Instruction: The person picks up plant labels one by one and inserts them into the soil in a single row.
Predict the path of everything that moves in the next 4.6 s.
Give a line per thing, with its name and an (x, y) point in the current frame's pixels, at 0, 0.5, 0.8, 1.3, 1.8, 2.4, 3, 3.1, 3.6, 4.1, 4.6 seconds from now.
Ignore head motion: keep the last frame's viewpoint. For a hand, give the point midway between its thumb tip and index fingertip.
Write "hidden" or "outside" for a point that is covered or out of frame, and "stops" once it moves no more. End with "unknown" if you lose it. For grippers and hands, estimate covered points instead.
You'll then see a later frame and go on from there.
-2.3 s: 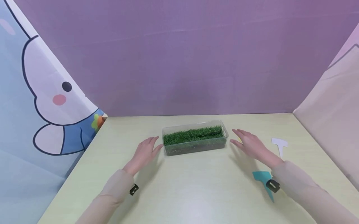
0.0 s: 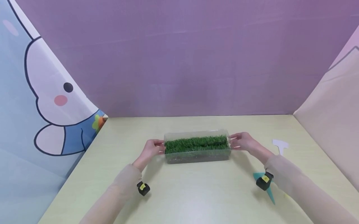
right hand: (230, 141) (230, 141) (230, 142) (230, 142) (231, 141) (231, 141) (232, 140) (231, 140) (232, 133) (233, 124) (233, 119)

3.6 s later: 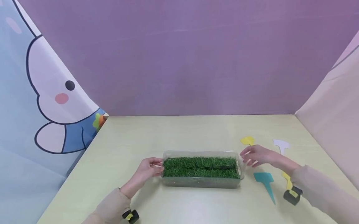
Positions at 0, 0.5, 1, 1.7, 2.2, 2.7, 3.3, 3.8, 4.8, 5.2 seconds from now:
yellow T-shaped plant label: (248, 141) (248, 141) (249, 142) (249, 139) (249, 139) (249, 139) (252, 139) (251, 135) (234, 125) (226, 129)
right hand: (242, 157) (244, 146) (245, 139) (245, 138) (245, 139) (246, 139) (250, 136) (249, 132) (234, 123) (225, 127)

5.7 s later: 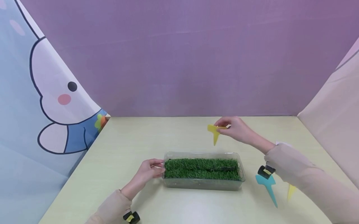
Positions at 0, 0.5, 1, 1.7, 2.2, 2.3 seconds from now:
yellow T-shaped plant label: (216, 131) (201, 135) (192, 139) (182, 148) (177, 153) (177, 154)
right hand: (215, 129) (201, 133) (192, 137) (180, 147) (176, 152) (176, 153)

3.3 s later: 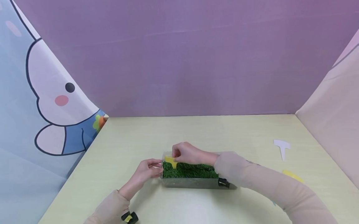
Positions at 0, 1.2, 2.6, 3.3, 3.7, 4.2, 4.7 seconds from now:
right hand: (172, 161) (170, 163) (205, 155) (223, 152) (235, 153) (247, 158) (254, 167)

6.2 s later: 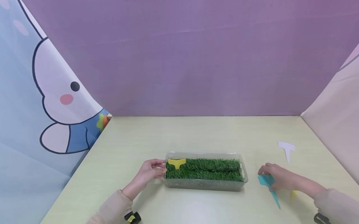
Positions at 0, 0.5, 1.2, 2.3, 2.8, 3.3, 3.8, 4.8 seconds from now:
teal T-shaped plant label: (269, 183) (269, 183) (270, 183) (270, 175) (269, 166) (265, 157) (255, 150) (225, 150)
right hand: (264, 184) (264, 183) (266, 184) (267, 169) (266, 160) (263, 152) (253, 146) (223, 146)

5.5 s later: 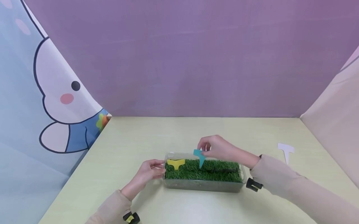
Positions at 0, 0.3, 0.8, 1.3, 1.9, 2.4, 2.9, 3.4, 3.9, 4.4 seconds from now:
teal T-shaped plant label: (202, 156) (197, 159) (195, 163) stops
right hand: (198, 154) (193, 158) (191, 161) (192, 163) (191, 163) (189, 162) (195, 160) (209, 153) (221, 146) (237, 141)

